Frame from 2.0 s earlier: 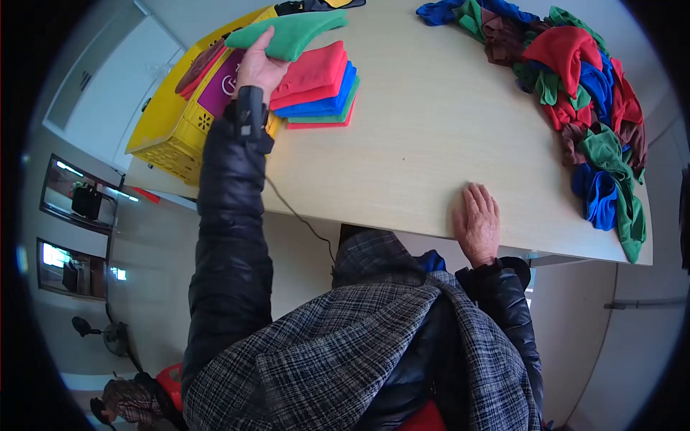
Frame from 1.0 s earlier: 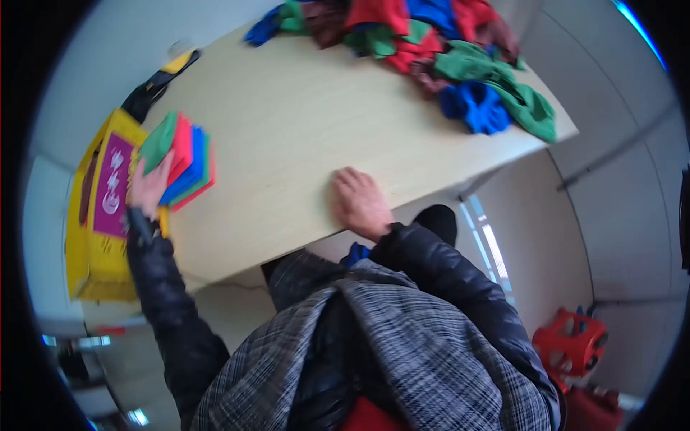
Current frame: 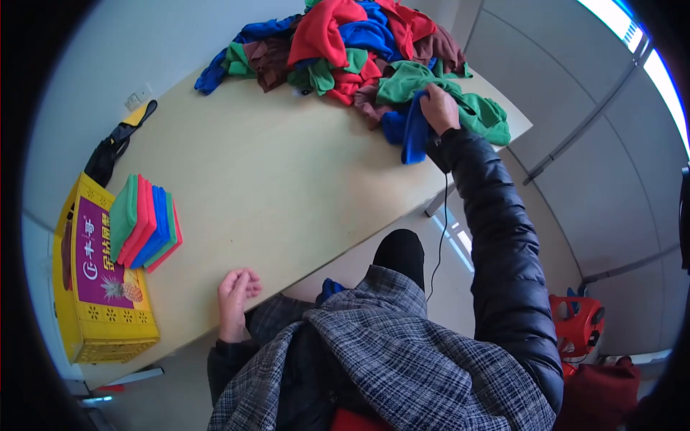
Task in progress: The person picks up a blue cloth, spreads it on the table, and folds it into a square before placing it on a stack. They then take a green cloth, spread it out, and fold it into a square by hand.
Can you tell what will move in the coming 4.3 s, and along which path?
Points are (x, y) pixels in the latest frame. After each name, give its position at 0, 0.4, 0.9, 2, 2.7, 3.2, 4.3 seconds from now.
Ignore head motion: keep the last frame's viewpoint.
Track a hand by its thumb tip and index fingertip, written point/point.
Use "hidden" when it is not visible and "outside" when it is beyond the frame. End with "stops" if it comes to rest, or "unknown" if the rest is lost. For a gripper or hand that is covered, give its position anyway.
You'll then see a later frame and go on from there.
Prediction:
blue cloth: (410, 128) (324, 156) (221, 234) (251, 213) (256, 226) (254, 229) (271, 221)
left hand: (245, 273)/(252, 273) (269, 213)/(247, 193) (106, 218)/(99, 214) (226, 271)/(226, 257) (249, 316)/(251, 307) (253, 321)/(249, 314) (252, 174)/(245, 155)
right hand: (424, 96)/(427, 91) (307, 81)/(303, 72) (275, 200)/(279, 187) (285, 281)/(281, 275) (268, 288)/(257, 263) (313, 230)/(317, 198) unknown

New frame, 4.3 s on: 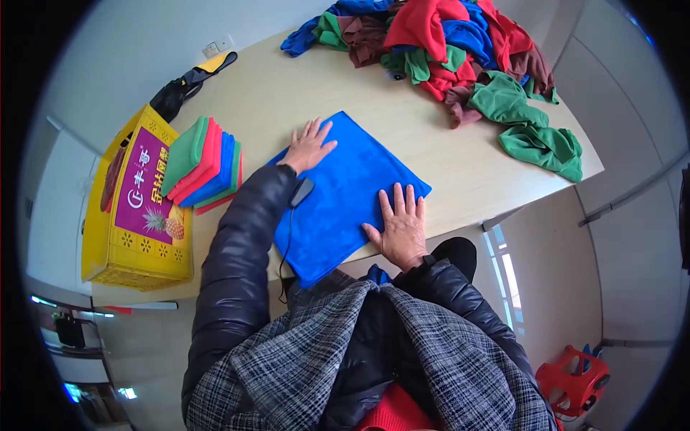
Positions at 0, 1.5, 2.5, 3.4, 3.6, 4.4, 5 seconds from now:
blue cloth: (339, 194) (310, 196) (332, 189) (337, 186) (336, 189) (321, 193) (313, 200)

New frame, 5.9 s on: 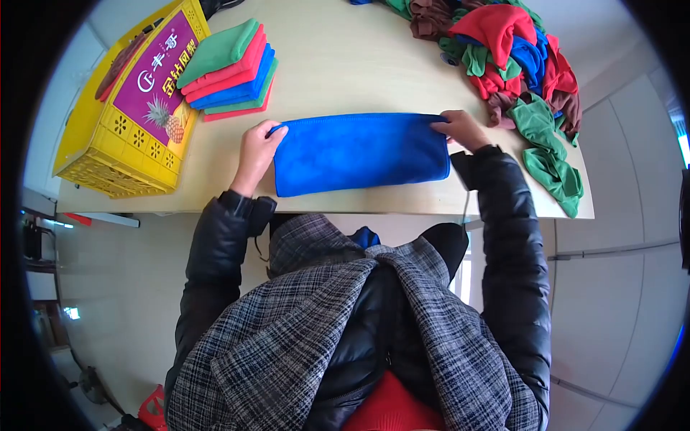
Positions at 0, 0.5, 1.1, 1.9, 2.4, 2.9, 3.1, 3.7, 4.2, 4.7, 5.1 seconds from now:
blue cloth: (361, 152) (357, 152) (358, 158) (361, 167) stops
left hand: (285, 127)/(283, 128) (285, 131)/(280, 130) (289, 165)/(275, 140) (288, 169)/(276, 144) (341, 183)/(339, 155) (318, 170)/(309, 143) (323, 165)/(318, 136) (320, 158)/(312, 130) (352, 159)/(347, 132) (313, 152)/(304, 127) (355, 180)/(356, 153)
right hand: (430, 127)/(436, 128) (428, 137)/(431, 137) (432, 162)/(441, 152) (441, 175)/(448, 160) (364, 185)/(377, 156) (426, 171)/(442, 151) (402, 164)/(419, 137) (411, 158)/(429, 137) (366, 158)/(373, 130) (414, 158)/(430, 136) (362, 181)/(371, 154)

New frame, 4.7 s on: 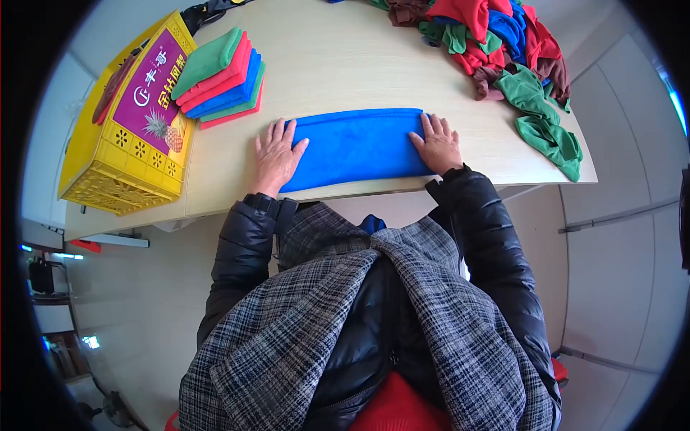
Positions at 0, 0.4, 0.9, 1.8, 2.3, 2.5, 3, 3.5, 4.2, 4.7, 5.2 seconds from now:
blue cloth: (355, 145) (355, 145) (360, 146) (351, 146) (347, 133) (381, 139) (388, 141) (379, 139) (362, 139) stops
left hand: (308, 142)/(296, 119) (351, 162)/(348, 136) (318, 166)/(312, 141) (289, 145)/(293, 142) (337, 98)/(338, 96) (392, 110)/(383, 113) (401, 112)/(390, 117) (366, 155)/(364, 129) (351, 130)/(343, 108) (354, 175)/(358, 150) (348, 176)/(356, 156)
right hand: (406, 136)/(419, 114) (358, 162)/(363, 135) (419, 159)/(429, 139) (340, 196)/(360, 148) (323, 196)/(337, 151) (337, 209)/(349, 168) (351, 214)/(353, 174) (360, 226)/(355, 198) unknown

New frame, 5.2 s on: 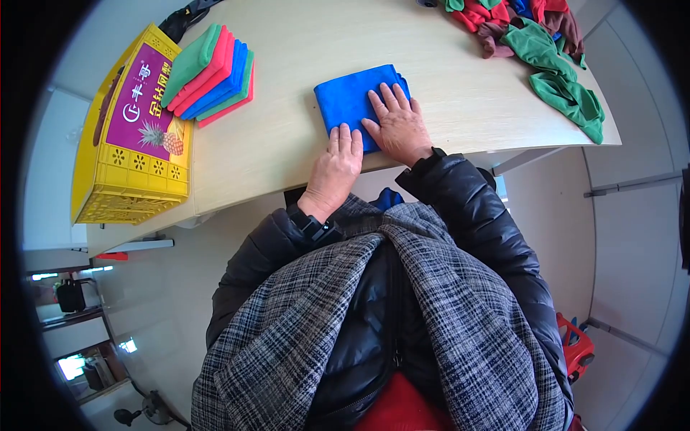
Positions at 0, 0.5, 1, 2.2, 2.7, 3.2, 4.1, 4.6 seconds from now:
left hand: (348, 154)/(354, 131) (345, 120)/(339, 96) (361, 131)/(344, 98) unknown

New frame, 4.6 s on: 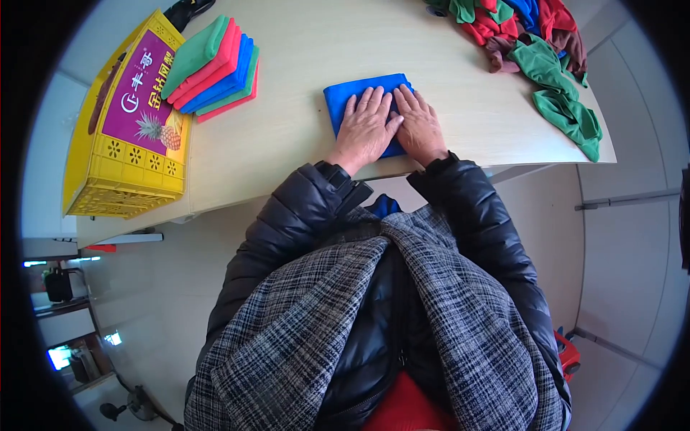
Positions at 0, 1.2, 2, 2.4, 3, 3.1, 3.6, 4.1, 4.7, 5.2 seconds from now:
blue cloth: (372, 116) (379, 117) (377, 118) (380, 118) (377, 117) (383, 125) (391, 128) stops
left hand: (395, 115)/(384, 88) (376, 98)/(354, 78) (373, 136)/(358, 109) (340, 133)/(322, 107) (364, 110)/(352, 90) (360, 123)/(342, 110) (395, 121)/(388, 93) unknown

